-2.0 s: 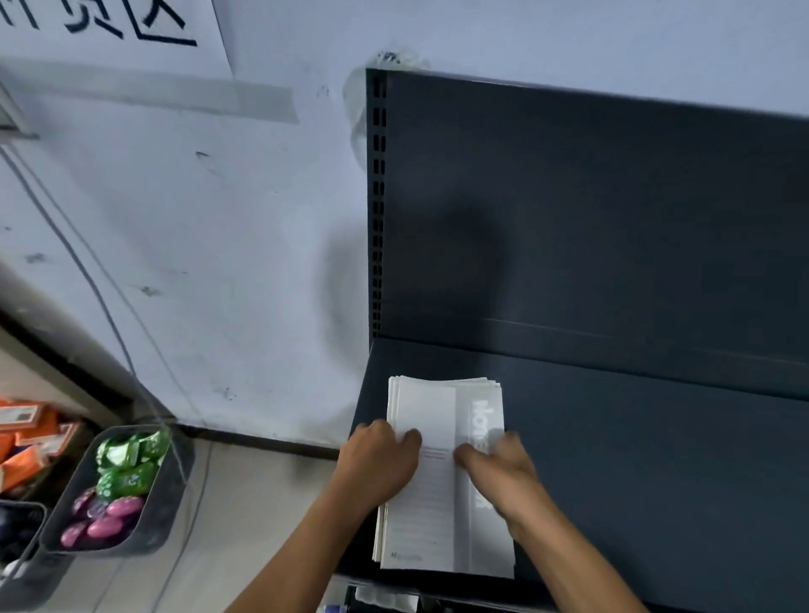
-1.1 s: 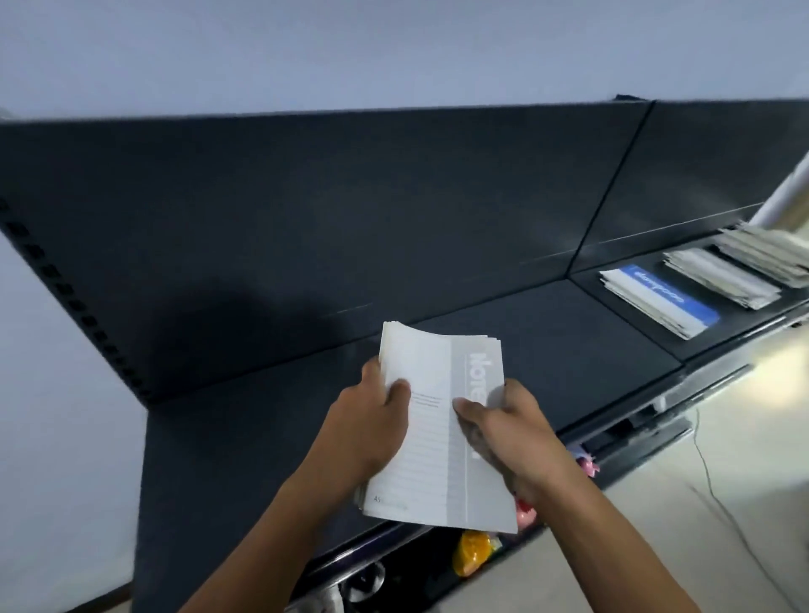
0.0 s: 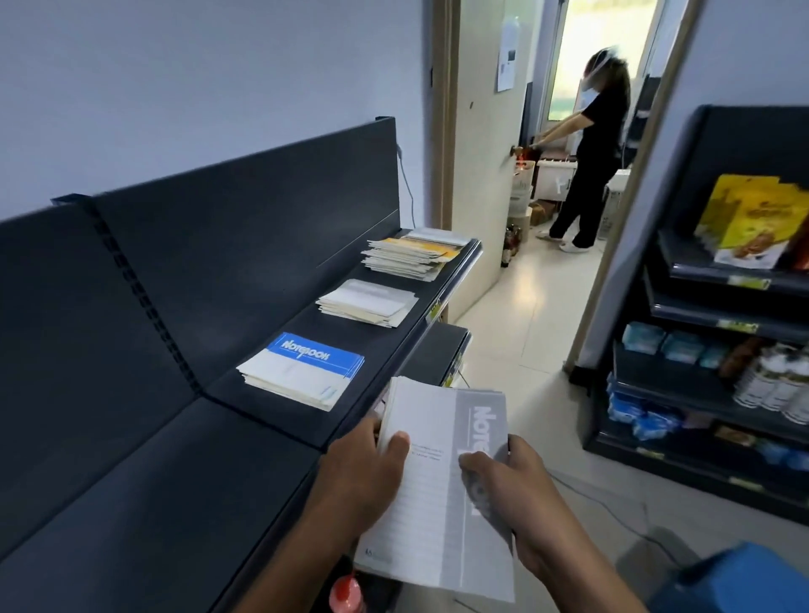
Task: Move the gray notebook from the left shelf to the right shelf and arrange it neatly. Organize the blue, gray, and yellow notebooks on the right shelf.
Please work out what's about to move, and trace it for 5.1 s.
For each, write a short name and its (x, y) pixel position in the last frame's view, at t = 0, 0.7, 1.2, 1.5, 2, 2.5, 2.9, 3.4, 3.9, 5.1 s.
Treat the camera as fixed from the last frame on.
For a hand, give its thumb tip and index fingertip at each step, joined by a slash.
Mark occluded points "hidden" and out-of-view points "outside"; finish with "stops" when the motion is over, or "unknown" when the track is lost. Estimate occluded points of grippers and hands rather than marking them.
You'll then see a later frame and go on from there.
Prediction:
gray notebook stack: (440, 484) (487, 366) (523, 322) (489, 289) (387, 274) (376, 297) stops
left hand: (402, 425)/(396, 433) (459, 313)/(453, 335) (499, 280)/(497, 296) (464, 259)/(460, 272) (357, 262)/(358, 277) (351, 284)/(346, 300) (338, 288)/(323, 303) (277, 363)/(266, 378) (281, 350)/(285, 366) (263, 348)/(263, 367)
right hand: (467, 468)/(463, 469) (505, 355)/(509, 349) (540, 306)/(540, 302) (502, 272)/(498, 268) (388, 254)/(386, 256) (376, 280)/(379, 276) (370, 274)/(366, 263) (317, 323)/(317, 327) (304, 342)/(306, 346) (299, 338)/(298, 336)

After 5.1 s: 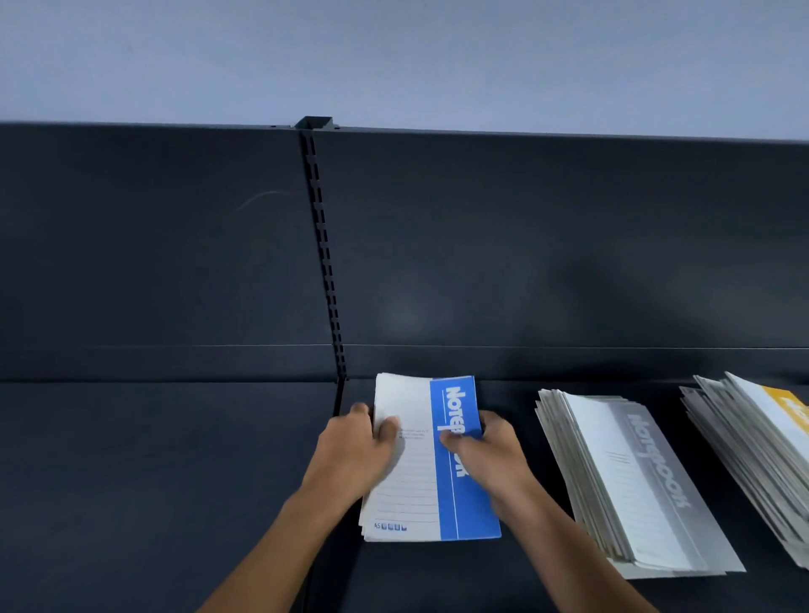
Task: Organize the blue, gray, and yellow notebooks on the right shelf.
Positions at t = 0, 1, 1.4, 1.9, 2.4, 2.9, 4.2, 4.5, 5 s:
gray notebook stack: (635, 482) (639, 483) (632, 480) (660, 430) (659, 441) (655, 444) (627, 468) stops
blue notebook stack: (429, 458) (405, 473) stops
yellow notebook stack: (762, 452) (762, 452) (762, 452) (762, 452) (762, 452) (762, 452) (762, 452) outside (781, 480)
left hand: (392, 410)/(373, 429) (576, 411)/(538, 409) (594, 414)/(569, 435) (656, 386)/(632, 369) (688, 453)/(608, 410) (660, 450)/(595, 428) (683, 395)/(658, 387) outside/(748, 434) outside/(758, 446)
right hand: (445, 435)/(450, 430) (638, 421)/(656, 427) (637, 446)/(651, 450) (668, 391)/(659, 377) (667, 456)/(662, 411) (664, 450)/(648, 420) (770, 398)/(772, 397) outside outside/(808, 459)

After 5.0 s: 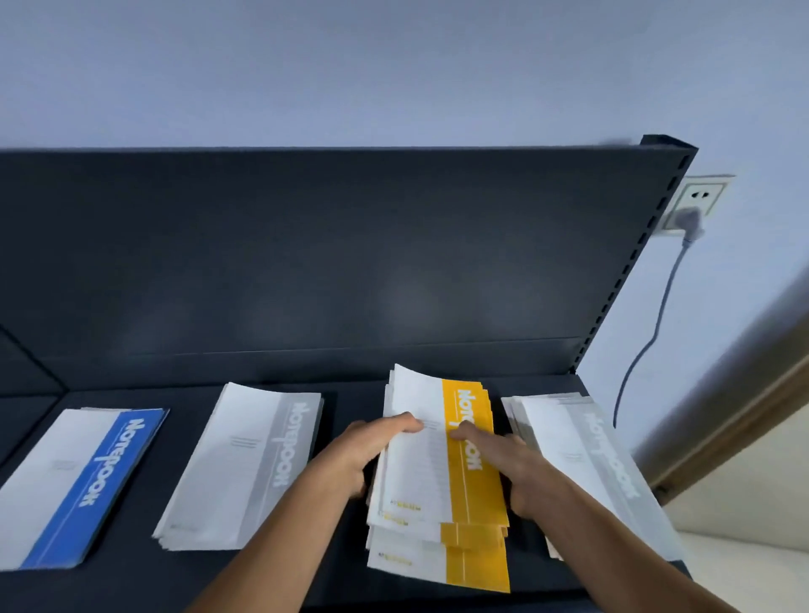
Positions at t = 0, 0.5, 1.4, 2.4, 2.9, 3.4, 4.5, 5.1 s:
yellow notebook stack: (439, 470) (424, 441) (431, 447) (408, 466) (408, 465) (394, 465) stops
gray notebook stack: (592, 468) (592, 468) (592, 468) (592, 468) (592, 468) (592, 468) (603, 399) (567, 426)
left hand: (429, 425)/(410, 438) (409, 400)/(405, 384) (421, 449)/(401, 408) (375, 408)/(356, 465) (372, 405)/(358, 455) (483, 391)/(457, 369) (609, 403)/(595, 375) (568, 438)/(557, 421)
right hand: (442, 434)/(460, 449) (445, 411)/(479, 398) (436, 448)/(450, 420) (431, 425)/(437, 448) (429, 426)/(436, 448) (568, 397)/(569, 414) (630, 417)/(630, 385) (601, 449)/(593, 417)

